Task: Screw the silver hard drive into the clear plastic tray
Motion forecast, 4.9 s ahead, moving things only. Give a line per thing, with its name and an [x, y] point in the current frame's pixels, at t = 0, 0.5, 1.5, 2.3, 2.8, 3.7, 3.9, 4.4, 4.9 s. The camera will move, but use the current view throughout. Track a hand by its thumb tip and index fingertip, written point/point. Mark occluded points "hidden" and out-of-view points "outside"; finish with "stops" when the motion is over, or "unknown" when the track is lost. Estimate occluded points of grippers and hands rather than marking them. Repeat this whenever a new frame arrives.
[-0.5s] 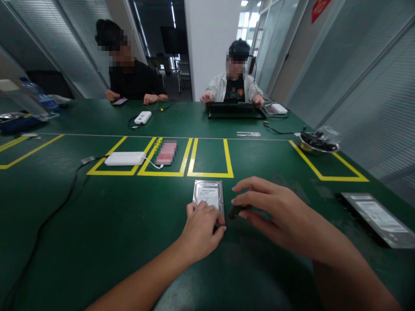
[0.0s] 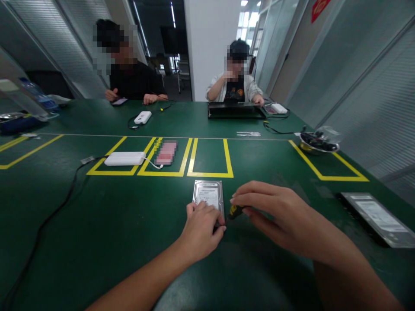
right hand: [247, 211]/[230, 209] [246, 211]/[232, 212] [247, 208]/[229, 208] [244, 208]/[229, 206] [243, 208]/[231, 207] [243, 210]/[232, 207] [245, 207]/[232, 207] [246, 209]/[232, 210] [238, 213]/[235, 212]

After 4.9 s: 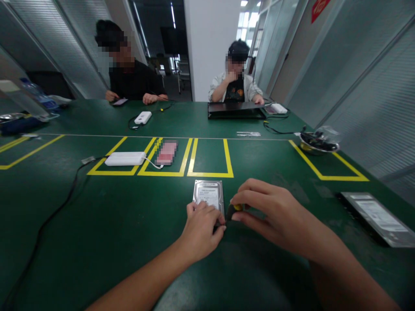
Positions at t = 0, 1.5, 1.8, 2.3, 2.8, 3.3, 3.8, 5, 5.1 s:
right hand: [238, 212]/[235, 211] [237, 210]/[230, 209] [236, 211]/[229, 208] [238, 207]/[230, 205] [239, 211]/[227, 209] [238, 212]/[228, 211] [235, 211]/[231, 202] [236, 209]/[228, 209] [238, 211]/[227, 207]

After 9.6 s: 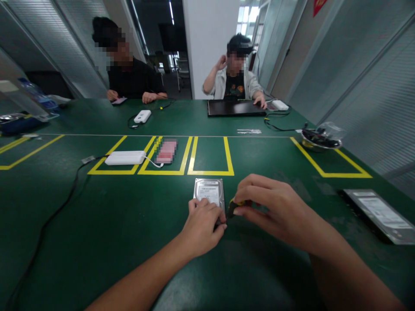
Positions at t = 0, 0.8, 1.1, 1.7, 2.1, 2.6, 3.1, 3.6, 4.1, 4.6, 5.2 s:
right hand: [239, 208]/[237, 207] [240, 211]/[232, 208] [240, 208]/[232, 206] [244, 207]/[231, 203] [244, 207]/[229, 203] [241, 207]/[231, 204] [247, 204]/[228, 201] [244, 207]/[232, 204] [244, 207]/[236, 203] [247, 205]/[229, 205] [236, 208]/[234, 204]

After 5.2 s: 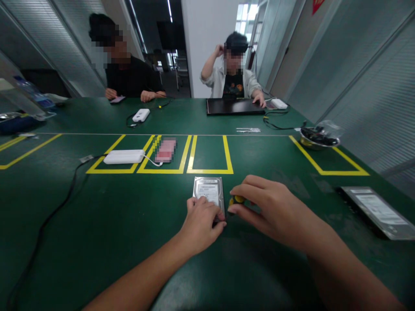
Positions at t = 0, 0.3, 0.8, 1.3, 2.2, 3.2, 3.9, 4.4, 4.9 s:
black and yellow screwdriver: [235, 202] [233, 201] [230, 210] [235, 209] [242, 188] [235, 182] [236, 186] stops
silver hard drive in clear tray: [208, 199] [208, 199] [207, 201] [207, 202] [207, 201] [207, 199] [213, 200] [212, 208] [212, 208]
left hand: [224, 223]/[221, 222] [215, 224]/[219, 219] [198, 203]/[200, 203] [193, 198]/[193, 198] [194, 195]/[191, 199] [190, 191]/[192, 197] [195, 196]/[200, 214] [189, 192]/[196, 206] [182, 188]/[190, 196]
right hand: [234, 205]/[233, 202] [228, 206]/[234, 202] [230, 210]/[219, 195] [227, 209]/[222, 194] [239, 188]/[243, 188] [228, 193]/[230, 186] [198, 217]/[210, 182] [213, 234]/[207, 193] [211, 232]/[217, 190]

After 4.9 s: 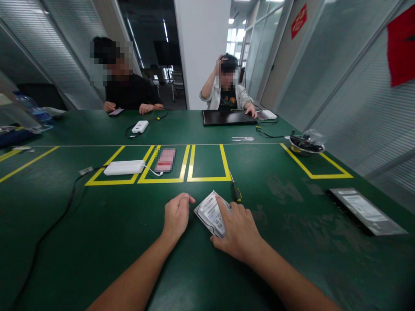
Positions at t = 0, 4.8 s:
silver hard drive in clear tray: [215, 214] [314, 168]
left hand: [186, 196]/[193, 204] [267, 293]/[255, 274]

